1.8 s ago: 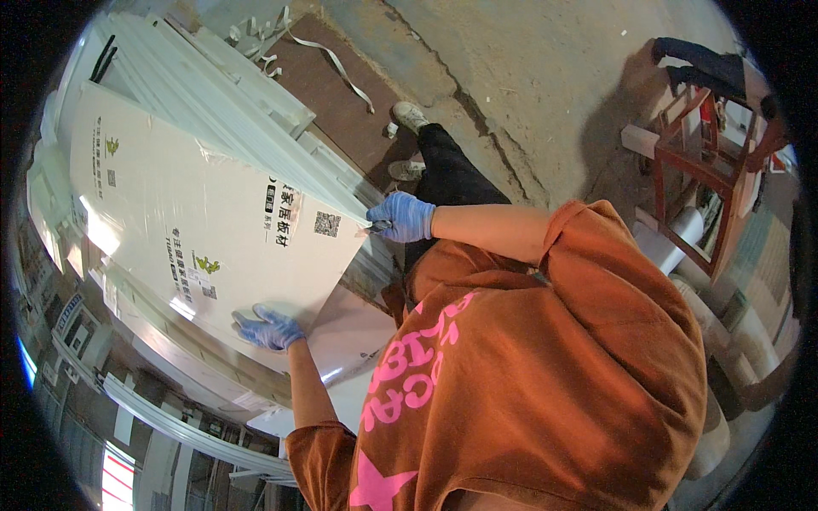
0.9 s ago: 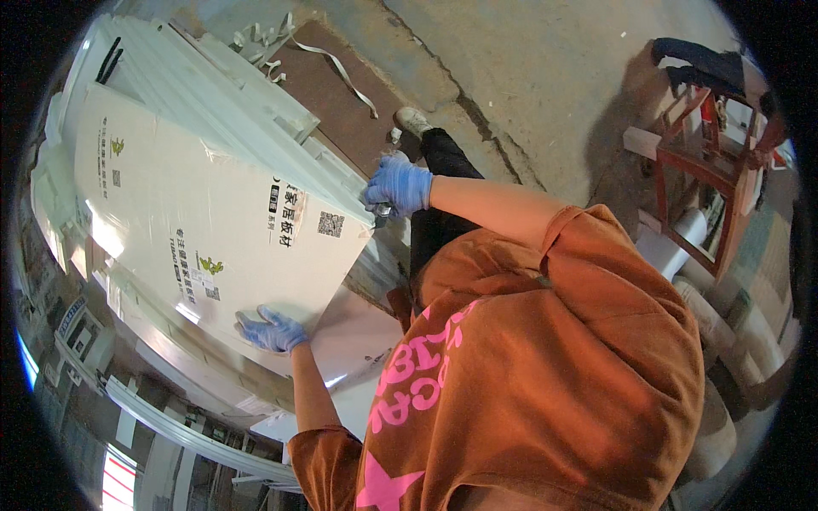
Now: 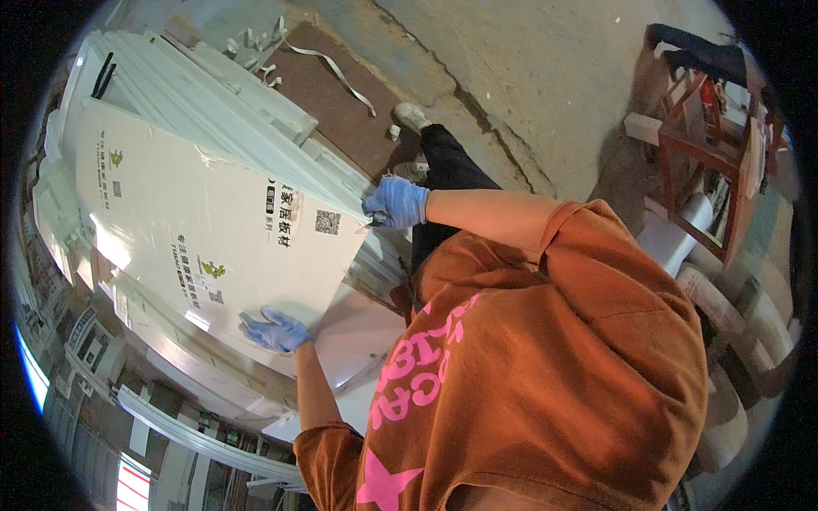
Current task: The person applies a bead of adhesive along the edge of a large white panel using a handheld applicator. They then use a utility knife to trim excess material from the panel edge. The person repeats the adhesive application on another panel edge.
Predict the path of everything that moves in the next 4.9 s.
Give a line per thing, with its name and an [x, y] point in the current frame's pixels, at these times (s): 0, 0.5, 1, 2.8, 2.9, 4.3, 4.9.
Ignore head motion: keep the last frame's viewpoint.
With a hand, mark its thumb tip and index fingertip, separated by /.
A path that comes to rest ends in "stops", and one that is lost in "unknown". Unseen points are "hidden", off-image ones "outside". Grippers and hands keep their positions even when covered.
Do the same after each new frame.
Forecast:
utility knife with white and black handle: [378, 218] [379, 211] [382, 221] [421, 189] [418, 188] [279, 268] [279, 268]
right hand: [376, 220]/[379, 213] [378, 206]/[373, 201] [381, 222]/[382, 222] [415, 214]/[418, 212] [410, 210]/[411, 206] outside outside

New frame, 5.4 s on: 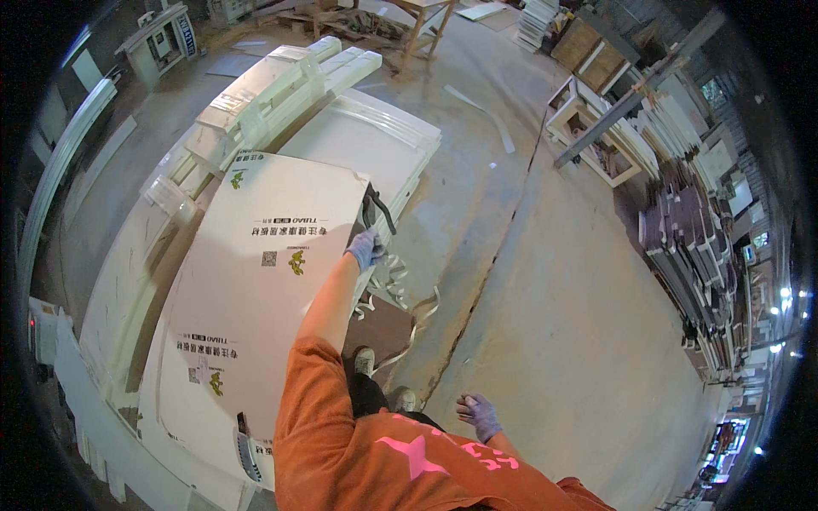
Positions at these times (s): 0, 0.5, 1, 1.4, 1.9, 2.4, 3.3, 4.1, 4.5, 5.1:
utility knife with white and black handle: [247, 450] [247, 450] [247, 450] [247, 450] [247, 450] [247, 450] [247, 450] [247, 450] [242, 440] [285, 492]
black pliers: [373, 211] [451, 377] [382, 450] [332, 490] [312, 483] [302, 476] [301, 474] [306, 510] [198, 469] [202, 479]
left hand: [381, 225]/[381, 238] [444, 408]/[443, 413] [388, 467]/[384, 460] [350, 494]/[334, 478] [325, 484]/[315, 468] [315, 475]/[308, 460] [319, 475]/[309, 460] outside/[306, 494] [208, 464]/[186, 447] [231, 434]/[216, 410]
right hand: [468, 398]/[463, 398] [469, 377]/[439, 373] [386, 460]/[381, 445] [338, 493]/[334, 475] [309, 473]/[326, 462] [301, 464]/[314, 455] [301, 474]/[293, 460] outside [247, 460]/[252, 436] [287, 498]/[280, 482]

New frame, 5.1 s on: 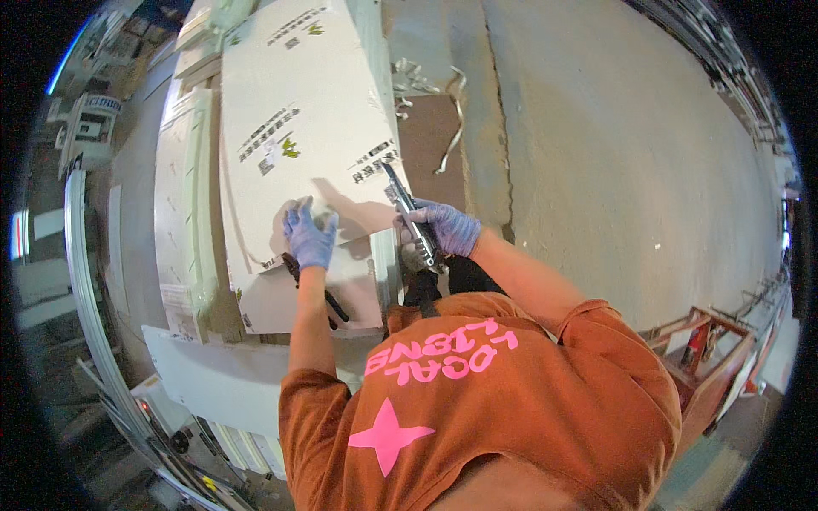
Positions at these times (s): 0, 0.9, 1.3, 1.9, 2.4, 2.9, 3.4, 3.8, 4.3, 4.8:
utility knife with white and black handle: [410, 215] [436, 234] [433, 232] [414, 241] [401, 246] stops
left hand: [331, 217]/[306, 199] [318, 179]/[291, 166] [317, 179]/[289, 167] [312, 179]/[286, 167] [308, 182]/[284, 169] [316, 185]/[288, 171] [322, 186]/[294, 169] [322, 186]/[296, 168] [325, 190]/[301, 169] [328, 189]/[303, 168]
right hand: [414, 215]/[399, 208] [439, 235]/[433, 225] [436, 234]/[431, 236] [409, 244]/[415, 243] [397, 246]/[399, 244] [406, 246]/[407, 246] [410, 233]/[420, 231] [405, 241]/[408, 242] [405, 231]/[414, 228] [402, 238]/[407, 239]

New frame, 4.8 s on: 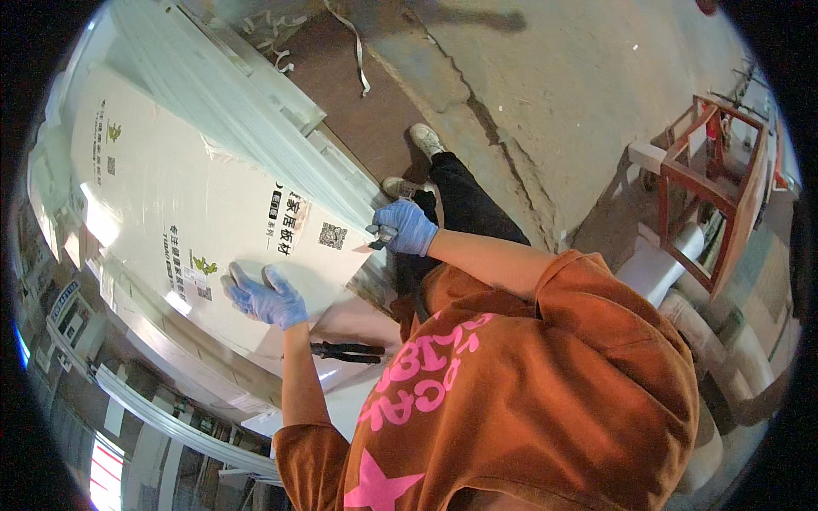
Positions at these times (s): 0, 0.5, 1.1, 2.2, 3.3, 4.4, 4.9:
utility knife with white and black handle: [383, 236] [381, 229] [382, 235] [382, 227] [379, 223] [387, 215] [344, 283]
black pliers: [344, 351] [344, 351] [344, 351] [344, 351] [344, 351] [344, 351] [328, 344]
left hand: [269, 265]/[231, 265] [274, 266]/[235, 262] [276, 266]/[237, 262] [281, 267]/[242, 259] [284, 266]/[244, 258] [283, 263]/[247, 254] [346, 330]/[312, 342]
right hand: [376, 233]/[381, 229] [370, 216]/[377, 205] [367, 232]/[374, 225] [368, 215]/[377, 206] [367, 206]/[376, 198] [386, 219]/[393, 211] [355, 315]/[343, 285]

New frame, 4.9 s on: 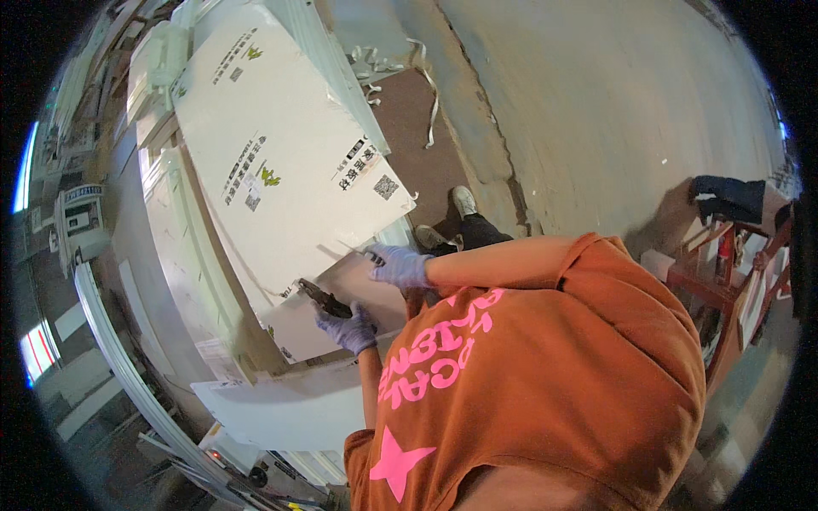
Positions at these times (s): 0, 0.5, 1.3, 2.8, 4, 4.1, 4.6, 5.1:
utility knife with white and black handle: [367, 255] [334, 293] [348, 300] stops
black pliers: [329, 303] [328, 322] [460, 174] [429, 197] [426, 198] [426, 198] [422, 193] [413, 194]
left hand: [348, 303]/[313, 300] [336, 309]/[321, 307] [477, 168]/[449, 170] [449, 187]/[426, 187] [443, 189]/[419, 188] [444, 190]/[420, 188] [441, 175]/[425, 183] [423, 170]/[414, 174]
right hand: [369, 276]/[367, 253] [370, 329]/[347, 309] [483, 193]/[466, 177] [442, 203]/[428, 185] [435, 209]/[417, 201] [435, 210]/[418, 203] [445, 200]/[425, 203] [433, 190]/[415, 184]

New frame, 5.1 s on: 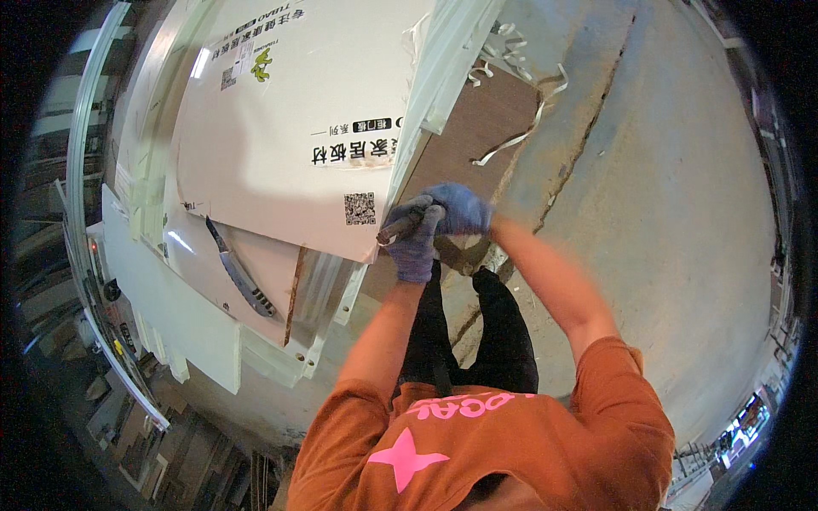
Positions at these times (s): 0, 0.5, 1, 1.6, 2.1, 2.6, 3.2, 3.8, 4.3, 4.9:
black pliers: [403, 224] [397, 223] [424, 210] [428, 230] [410, 227] [402, 227] [410, 227] [397, 216] [406, 216] [407, 208]
left hand: [438, 210]/[425, 203] [427, 201]/[410, 196] [444, 224]/[424, 202] [456, 242]/[433, 214] [434, 235]/[417, 202] [426, 237]/[409, 205] [436, 232]/[425, 210] [419, 194]/[417, 202] [445, 219]/[431, 191] [439, 182]/[428, 190]
right hand: [429, 230]/[419, 206] [410, 211]/[408, 195] [426, 236]/[412, 208] [436, 244]/[436, 201] [422, 221]/[438, 185] [417, 230]/[424, 189] [421, 243]/[408, 225] [421, 212]/[431, 189] [416, 237]/[401, 204] [432, 199]/[445, 181]

